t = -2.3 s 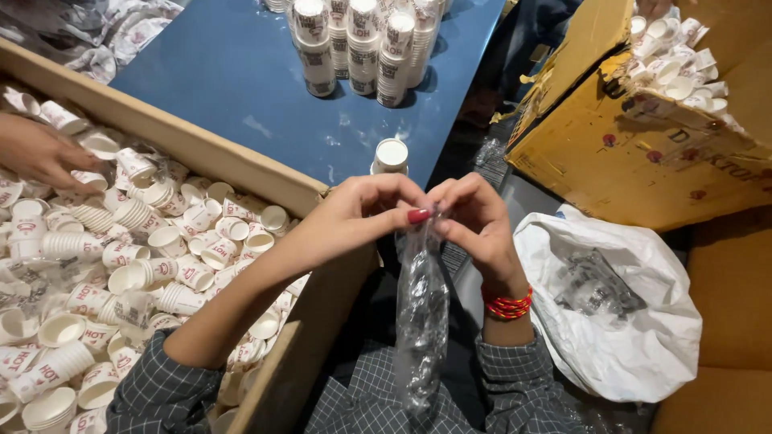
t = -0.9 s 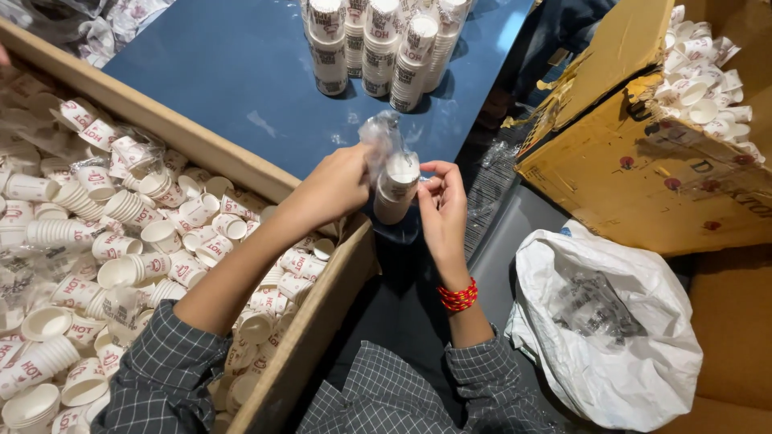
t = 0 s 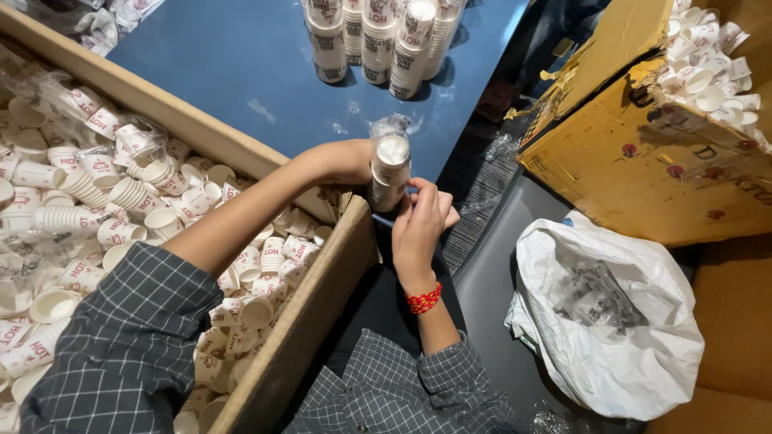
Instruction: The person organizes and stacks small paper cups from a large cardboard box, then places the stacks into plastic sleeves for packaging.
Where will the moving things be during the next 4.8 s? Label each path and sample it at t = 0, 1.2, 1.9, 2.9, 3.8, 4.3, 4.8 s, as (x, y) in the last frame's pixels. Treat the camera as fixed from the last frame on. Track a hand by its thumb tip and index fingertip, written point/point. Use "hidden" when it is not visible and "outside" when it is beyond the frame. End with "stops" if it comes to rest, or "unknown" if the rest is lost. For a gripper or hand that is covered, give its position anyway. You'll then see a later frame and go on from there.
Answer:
tall stack of white paper cups: (388, 175) (442, 219) (454, 261) (329, 222) (364, 76) (337, 93) (337, 93)
clear plastic sleeve: (390, 163) (442, 219) (454, 261) (336, 219) (365, 76) (337, 93) (337, 93)
left hand: (391, 186)/(398, 178) (439, 193)/(452, 175) (444, 297)/(476, 199) (361, 137)/(378, 148) (356, 132)/(363, 121) (236, 216)/(243, 203) (254, 307)/(256, 271)
right hand: (406, 197)/(409, 183) (507, 203)/(514, 199) (526, 241)/(537, 239) (354, 232)/(361, 195) (387, 89)/(389, 74) (367, 161)/(383, 138) (187, 329)/(196, 324)

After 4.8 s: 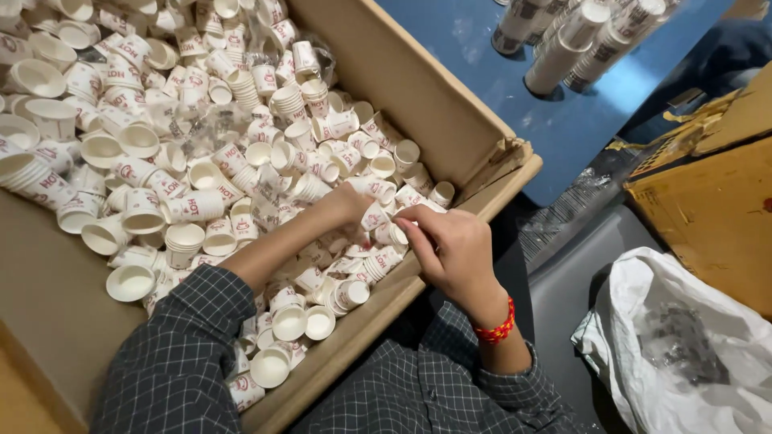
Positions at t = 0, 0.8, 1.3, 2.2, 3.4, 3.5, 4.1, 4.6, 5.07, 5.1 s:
tall stack of white paper cups: hidden hidden hidden (409, 215) (453, 241) (449, 241) (426, 244) (426, 237) (416, 239) (414, 239)
short stack of white paper cups: hidden hidden (355, 203) (403, 159) (391, 168) (387, 163) (395, 186) (431, 214) (414, 222) (411, 223)
left hand: (361, 239)/(366, 208) (298, 130)/(286, 110) (353, 211)/(362, 194) (413, 191)/(415, 146) (403, 186)/(383, 137) (398, 191)/(377, 129) (413, 221)/(377, 156) (410, 181)/(432, 178) (343, 201)/(349, 182) (341, 203)/(347, 184)
right hand: (400, 218)/(401, 218) (410, 222)/(404, 223) (411, 223)/(406, 224) (396, 258)/(441, 180) (425, 265)/(468, 220) (423, 264)/(465, 217) (405, 270)/(443, 202) (405, 255)/(492, 195) (395, 262)/(429, 210) (395, 261)/(427, 209)

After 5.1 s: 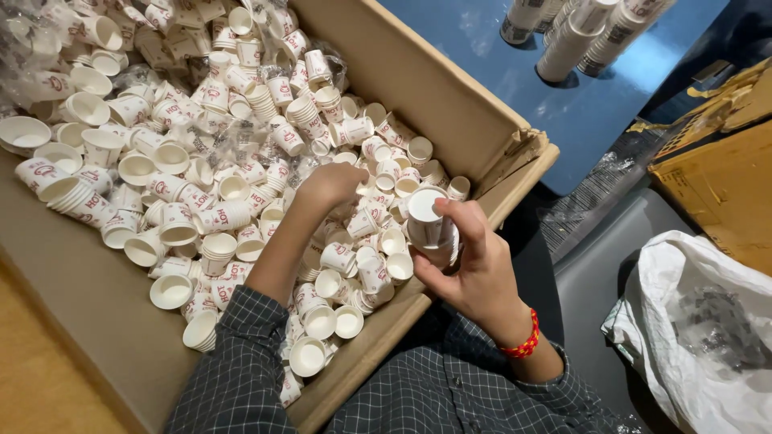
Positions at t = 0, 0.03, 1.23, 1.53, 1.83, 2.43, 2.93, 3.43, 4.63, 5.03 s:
tall stack of white paper cups: (433, 231) (431, 232) (435, 218) (441, 210) (450, 220) (439, 217) (428, 220) (412, 221) (607, 136) (595, 140)
short stack of white paper cups: hidden hidden hidden hidden hidden hidden (327, 137) (384, 141) (631, 114) (628, 111)
left hand: (361, 202)/(366, 183) (360, 205)/(364, 185) (373, 157)/(428, 153) (376, 133)/(424, 114) (367, 187)/(369, 169) (321, 227)/(318, 215) (343, 164)/(336, 124) (356, 140)/(353, 110) (378, 122)/(389, 113) (378, 124)/(388, 117)
right hand: (415, 256)/(443, 201) (414, 256)/(441, 200) (415, 246)/(511, 176) (423, 255)/(508, 187) (426, 272)/(513, 210) (420, 267)/(496, 197) (420, 268)/(459, 204) (417, 264)/(429, 208) (561, 163)/(609, 147) (601, 144)/(679, 122)

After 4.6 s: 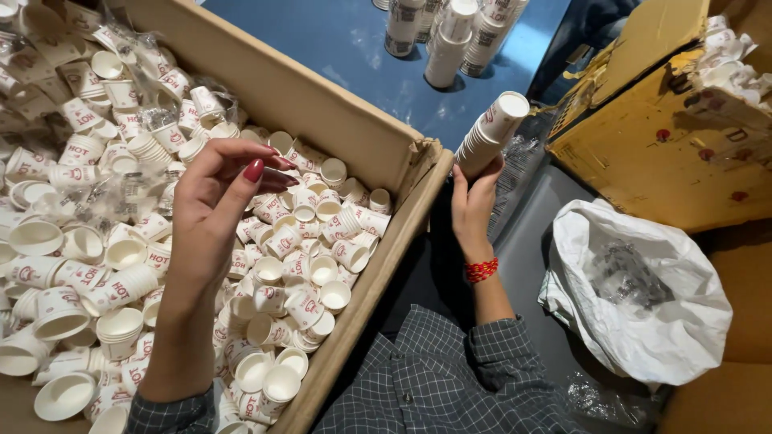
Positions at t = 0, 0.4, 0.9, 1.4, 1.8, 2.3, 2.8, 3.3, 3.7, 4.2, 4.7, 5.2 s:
clear plastic sleeve: hidden hidden hidden hidden hidden hidden hidden (490, 180) (561, 216) (507, 274) (573, 223) (519, 95)
short stack of white paper cups: (503, 115) (496, 114) (536, 69) (493, 113) (350, 240) hidden hidden hidden hidden hidden hidden hidden
left hand: (256, 166)/(267, 154) (259, 167)/(271, 157) (260, 167)/(270, 155) (245, 162)/(253, 155) (239, 156)/(249, 150) (167, 203)/(148, 202) (192, 210)/(198, 212) (528, 219)/(537, 208) (571, 217)/(593, 197) (547, 207)/(543, 193) (534, 185)/(531, 173) (485, 98)/(487, 102)
right hand: (458, 166)/(494, 145) (481, 146)/(537, 117) (495, 92)/(587, 35) (474, 114)/(531, 74) (464, 176)/(550, 89) (540, 147)/(525, 145) (518, 172)/(526, 151) (525, 206)/(526, 181) (599, 235)/(594, 170) (533, 224)/(533, 207) (553, 173)/(545, 164) (538, 112)/(534, 110)

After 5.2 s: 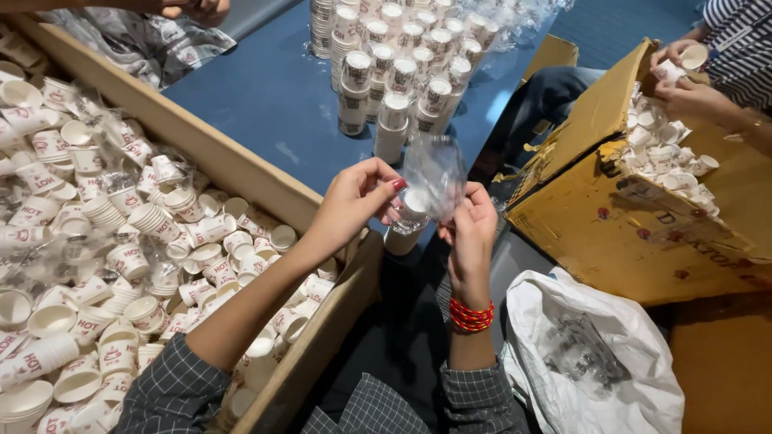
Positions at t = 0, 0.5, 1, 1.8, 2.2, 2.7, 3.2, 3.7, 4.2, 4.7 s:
tall stack of white paper cups: (408, 221) (404, 213) (416, 215) (163, 344) (128, 407) (237, 318) (244, 324) (171, 369) (369, 268) (405, 142)
clear plastic sleeve: (432, 178) (412, 194) (415, 204) (120, 365) outside (213, 325) (217, 336) (136, 389) (357, 274) (404, 143)
left hand: (395, 181)/(400, 185) (380, 208)/(379, 207) (414, 208)/(410, 201) (248, 260)/(243, 260) (269, 277)/(268, 280) (277, 341)/(277, 243) (296, 325)/(292, 271) (237, 286)/(259, 263) (297, 311)/(309, 267) (337, 384)/(340, 335)
right hand: (453, 193)/(450, 191) (422, 220)/(421, 219) (435, 211)/(434, 210) (246, 336)/(237, 309) (232, 402)/(220, 368) (318, 292)/(313, 284) (298, 284)/(293, 272) (285, 327)/(279, 292) (346, 256)/(387, 225) (389, 164)/(415, 146)

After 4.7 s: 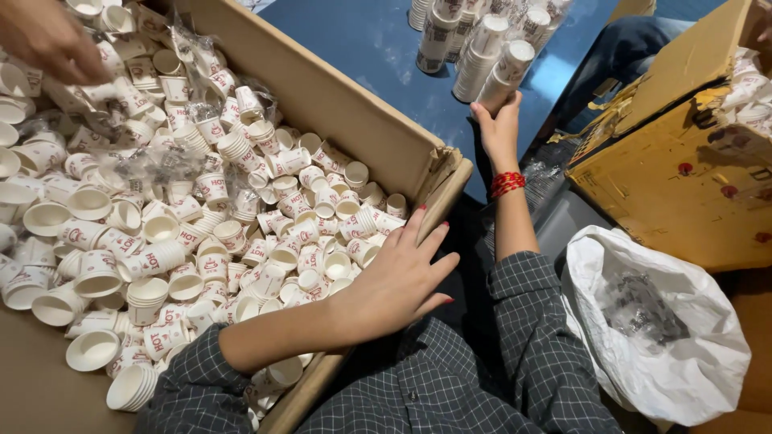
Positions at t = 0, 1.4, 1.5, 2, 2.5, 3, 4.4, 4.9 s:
stack of red-printed paper cups: hidden (386, 232) (391, 224) (359, 177) (410, 198) (409, 203) (382, 209) (381, 207)
left hand: (448, 299)/(452, 255) (391, 253)/(402, 230) (386, 248)/(396, 212) (357, 178)/(365, 165) (394, 201)/(394, 203) (391, 207)/(391, 210) (351, 234)/(358, 219) (342, 192)/(363, 181)
right hand: (473, 105)/(503, 87) (480, 131)/(488, 118) (480, 132)/(485, 120) (478, 163)/(485, 151) (400, 217)/(414, 176) (395, 219)/(414, 169) (369, 226)/(386, 205) (366, 227)/(387, 212)

